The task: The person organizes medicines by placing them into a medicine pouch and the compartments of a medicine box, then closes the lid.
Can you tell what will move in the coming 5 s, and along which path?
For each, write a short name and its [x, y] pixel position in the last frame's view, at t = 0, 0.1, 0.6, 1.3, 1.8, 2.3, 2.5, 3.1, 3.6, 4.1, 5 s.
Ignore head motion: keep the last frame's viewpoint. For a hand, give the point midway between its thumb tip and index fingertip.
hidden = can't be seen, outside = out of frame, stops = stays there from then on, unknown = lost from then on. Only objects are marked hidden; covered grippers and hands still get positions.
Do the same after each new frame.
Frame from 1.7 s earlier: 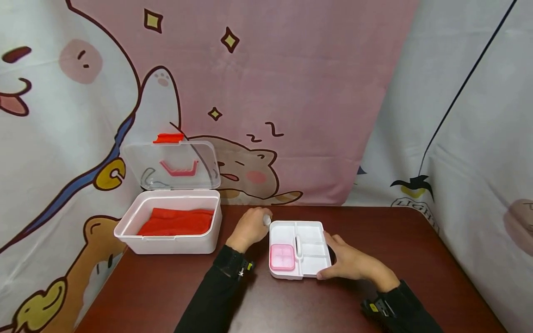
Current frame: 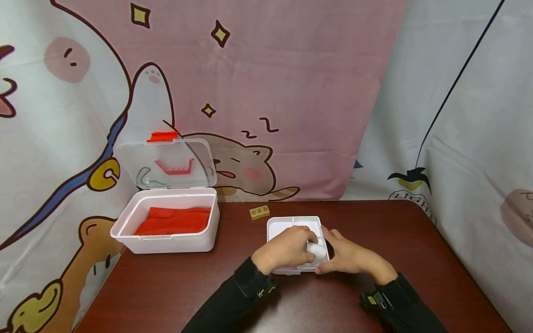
yellow pill blister pack: [260, 213] [260, 213] [260, 213] [260, 213] [261, 212] [261, 212] [262, 212] [261, 212] [261, 215] [267, 207] [310, 222]
left hand: [317, 252] [318, 253] [318, 259] [317, 252] [275, 205] [259, 203] [258, 206] [262, 215] [258, 217] [267, 209] [307, 226]

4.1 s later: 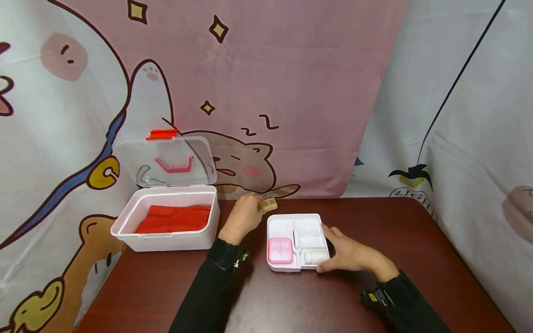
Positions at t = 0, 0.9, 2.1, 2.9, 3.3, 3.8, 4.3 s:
yellow pill blister pack: [267, 205] [310, 220] stops
left hand: [268, 207] [308, 224] [308, 219] [269, 227] [271, 234] stops
right hand: [322, 246] [322, 247] [322, 247] [322, 246] [322, 247] [321, 246] [327, 232]

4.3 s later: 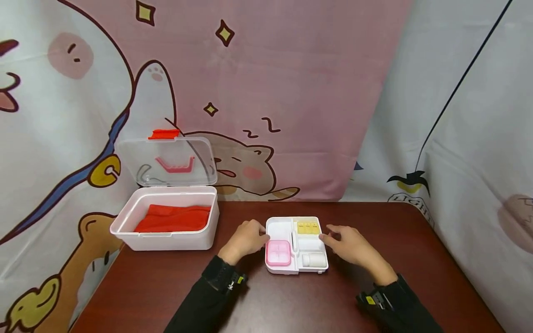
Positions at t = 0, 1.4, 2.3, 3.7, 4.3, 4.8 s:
small white medicine bottle: [313, 260] [301, 251] [223, 224] [162, 224] [160, 220] [156, 219]
yellow pill blister pack: [308, 228] [297, 216] [230, 191] [179, 193] [176, 192] [173, 189]
white compartment tray: [296, 244] [281, 235] [208, 207] [157, 206] [154, 205] [151, 203]
left hand: [270, 240] [252, 231] [181, 200] [132, 200] [129, 200] [125, 197]
right hand: [325, 235] [311, 226] [241, 199] [182, 201] [177, 201] [176, 197]

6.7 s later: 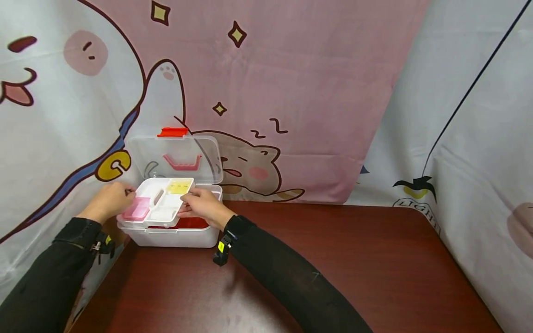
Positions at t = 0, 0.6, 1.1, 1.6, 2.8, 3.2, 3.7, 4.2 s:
left hand: [133, 195] [132, 196] [131, 198] [130, 197] [131, 204] [135, 196] [145, 177] unknown
right hand: [182, 197] [182, 197] [182, 200] [182, 204] [183, 205] [204, 189] [220, 190] [226, 190]

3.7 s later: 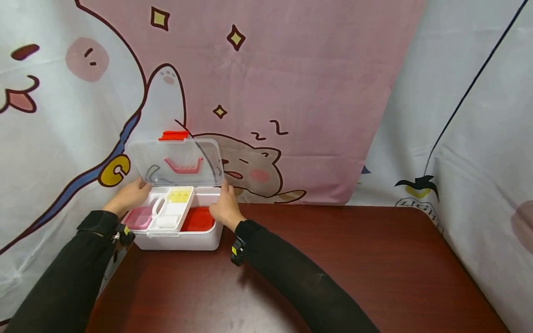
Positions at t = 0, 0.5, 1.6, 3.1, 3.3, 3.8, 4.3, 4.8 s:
small white medicine bottle: [167, 222] [170, 223] [220, 236] [296, 234] [296, 234] [296, 234] [296, 234] hidden
yellow pill blister pack: [179, 197] [181, 197] [224, 206] [293, 204] stops
white compartment tray: [160, 209] [162, 210] [206, 221] [279, 220] stops
white medicine box with clear lid and red handle: [174, 219] [175, 220] [221, 229] [298, 227] stops
right hand: [222, 192] [227, 192] [270, 196] [346, 190] [348, 185] [350, 182] [349, 195] [347, 202]

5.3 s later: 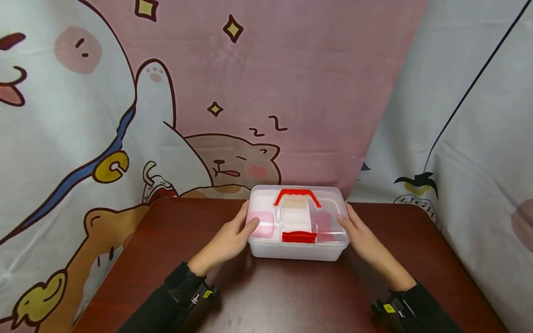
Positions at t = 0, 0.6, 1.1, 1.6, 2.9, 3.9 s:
white compartment tray: [280, 217] [280, 215] [281, 212] [293, 215] stops
left hand: [256, 209] [258, 208] [260, 207] [286, 211] [296, 225] [294, 224]
right hand: [345, 209] [340, 210] [343, 207] [320, 211] [306, 226] [305, 224]

